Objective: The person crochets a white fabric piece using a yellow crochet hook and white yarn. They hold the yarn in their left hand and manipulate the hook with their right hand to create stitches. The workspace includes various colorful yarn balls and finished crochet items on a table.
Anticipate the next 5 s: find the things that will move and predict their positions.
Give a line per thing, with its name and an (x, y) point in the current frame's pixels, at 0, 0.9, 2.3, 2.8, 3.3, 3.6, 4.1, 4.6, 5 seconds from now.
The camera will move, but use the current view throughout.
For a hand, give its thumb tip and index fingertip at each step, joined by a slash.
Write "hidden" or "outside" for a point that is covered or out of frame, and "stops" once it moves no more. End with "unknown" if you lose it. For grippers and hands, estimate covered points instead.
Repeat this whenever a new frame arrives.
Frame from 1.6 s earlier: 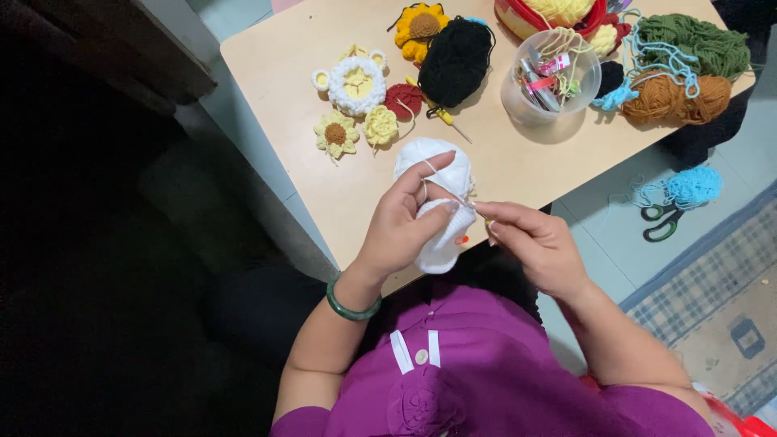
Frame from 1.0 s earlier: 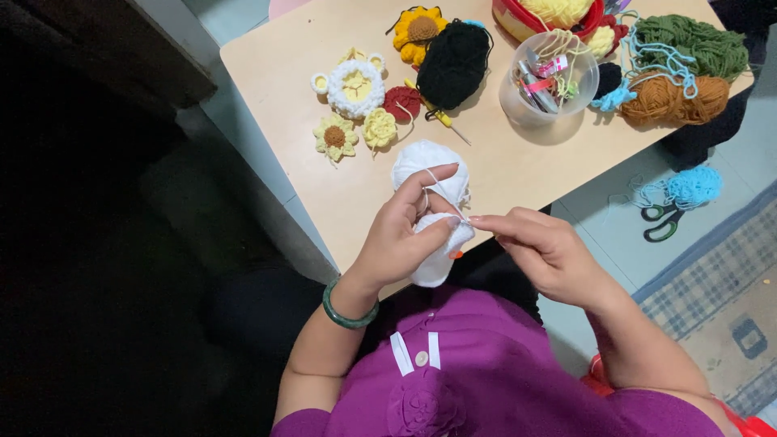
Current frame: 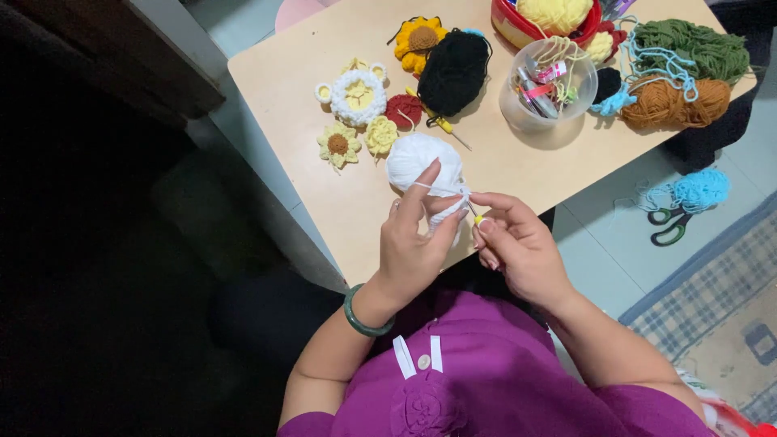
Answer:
white crocheted fabric piece: (447, 212) (437, 236) (438, 249) (456, 254) (456, 250) (453, 245) (448, 253) (450, 241) (457, 218)
yellow crochet hook: (480, 221) (493, 223) (500, 230) (494, 237) (493, 232) (494, 230) stops
left hand: (458, 211)/(435, 162) (451, 218)/(452, 159) (452, 227)/(457, 173) (467, 236)/(473, 188) (464, 222)/(466, 177) (455, 213)/(457, 170) (455, 219)/(458, 182) (460, 220)/(464, 184) (461, 214)/(468, 187)
right hand: (483, 223)/(473, 195) (509, 233)/(491, 223) (503, 231)/(497, 228) (500, 240)/(481, 220) (499, 235)/(480, 208) (501, 235)/(482, 207) (513, 238)/(479, 223) (514, 239)/(478, 217) (507, 235)/(478, 212)

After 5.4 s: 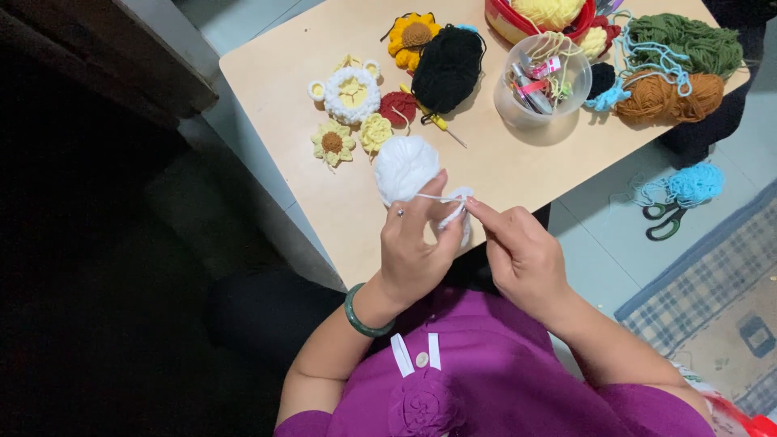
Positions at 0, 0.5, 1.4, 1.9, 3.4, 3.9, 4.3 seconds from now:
white crocheted fabric piece: (456, 214) (466, 231) (447, 239) (446, 237) (456, 219) (454, 235) (444, 240)
left hand: (456, 209)/(449, 186) (465, 218)/(423, 158) (460, 235)/(472, 178) (467, 233)/(457, 161) (451, 207)/(452, 172) (455, 207)/(447, 166) (446, 213)/(442, 168)

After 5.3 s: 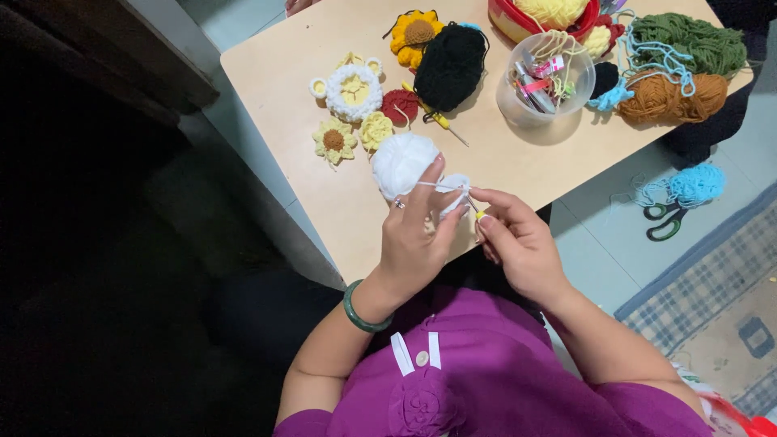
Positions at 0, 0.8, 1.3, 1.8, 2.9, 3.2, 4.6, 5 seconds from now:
white crocheted fabric piece: (452, 202) (443, 215) (446, 234) (450, 225) (440, 236) (439, 239) (449, 244) (454, 234)
yellow crochet hook: (481, 216) (494, 215) (491, 230) (484, 228) (497, 223) (501, 231) (496, 227) (497, 224)
left hand: (465, 207)/(445, 159) (452, 212)/(437, 143) (455, 224)/(452, 154) (461, 227)/(470, 163) (455, 230)/(458, 169) (452, 232)/(462, 177) (457, 218)/(464, 184) (459, 219)/(465, 180)
right hand: (487, 218)/(473, 192) (502, 226)/(491, 218) (495, 232)/(479, 204) (487, 234)/(472, 209) (506, 224)/(493, 222) (503, 234)/(493, 227) (520, 236)/(480, 221) (513, 235)/(475, 217)

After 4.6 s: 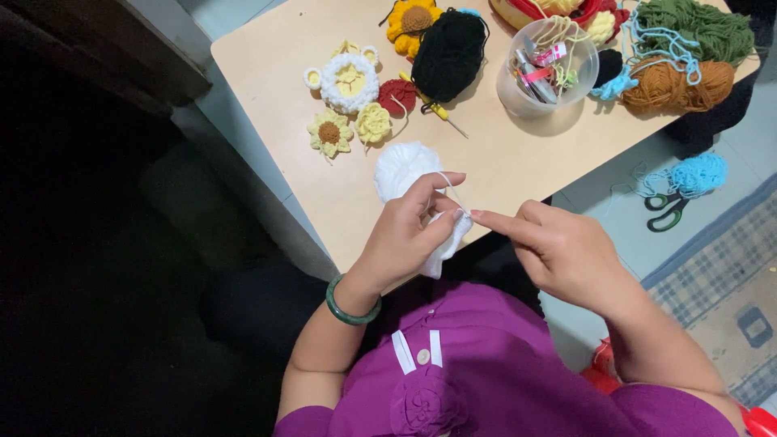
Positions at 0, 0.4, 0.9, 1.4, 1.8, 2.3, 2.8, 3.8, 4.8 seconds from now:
white crocheted fabric piece: (447, 240) (452, 230) (456, 207) (451, 236) (445, 227) (442, 220) (436, 230) (432, 237) (446, 246)
left hand: (455, 213)/(462, 178) (457, 215)/(463, 175) (461, 209)/(443, 165) (457, 218)/(439, 152) (453, 214)/(455, 158) (463, 218)/(439, 142) (449, 229)/(442, 150) (446, 230)/(450, 165) (448, 217)/(447, 161)
right hand: (519, 231)/(479, 216) (513, 230)/(474, 212) (488, 223)/(473, 196) (497, 219)/(469, 205) (497, 226)/(472, 199) (479, 225)/(472, 201) (497, 222)/(484, 214) (493, 227)/(487, 222) (497, 223)/(472, 205)

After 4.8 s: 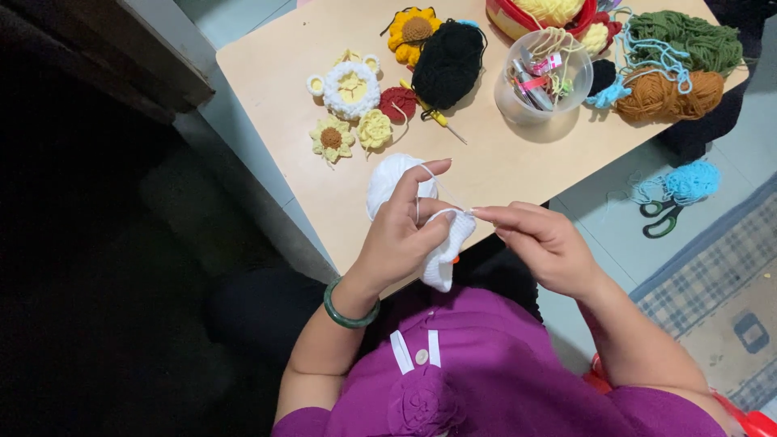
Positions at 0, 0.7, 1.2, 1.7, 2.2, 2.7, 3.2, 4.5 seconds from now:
white crocheted fabric piece: (446, 248) (458, 212) (458, 240) (451, 226) (457, 222) (441, 222) (452, 249) (450, 238)
left hand: (447, 220)/(446, 165) (458, 210)/(464, 174) (451, 223)/(432, 148) (447, 213)/(450, 150) (471, 222)/(460, 157) (451, 223)/(448, 154) (469, 236)/(473, 175) (451, 210)/(456, 177)
right hand: (495, 226)/(471, 208) (506, 224)/(475, 203) (481, 222)/(470, 204) (502, 231)/(477, 208) (488, 225)/(491, 204) (492, 226)/(489, 217) (501, 236)/(482, 214) (518, 234)/(478, 217)

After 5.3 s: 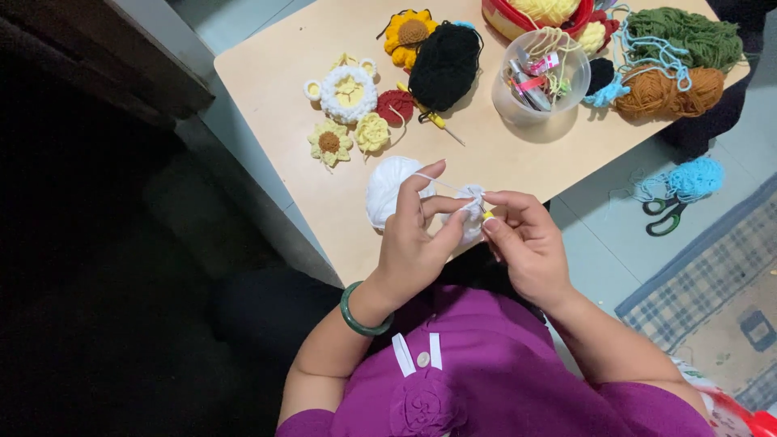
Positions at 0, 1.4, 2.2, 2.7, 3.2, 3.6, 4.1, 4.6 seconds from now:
white crocheted fabric piece: (467, 214) (450, 230) (444, 246) (459, 239) (449, 243) (455, 226) (454, 217) (447, 244)
yellow crochet hook: (488, 216) (491, 216) (507, 233) (498, 227) (497, 227) (515, 226) (481, 215) (507, 221)
left hand: (460, 215)/(438, 167) (465, 226)/(454, 164) (459, 239)/(470, 186) (464, 220)/(465, 192) (455, 221)/(460, 195) (462, 215)/(461, 191) (461, 208)/(451, 173) (449, 217)/(441, 161)
right hand: (490, 221)/(487, 196) (488, 221)/(482, 200) (514, 238)/(497, 214) (503, 229)/(483, 206) (519, 234)/(483, 223) (520, 235)/(482, 219) (486, 220)/(482, 193) (503, 225)/(480, 212)

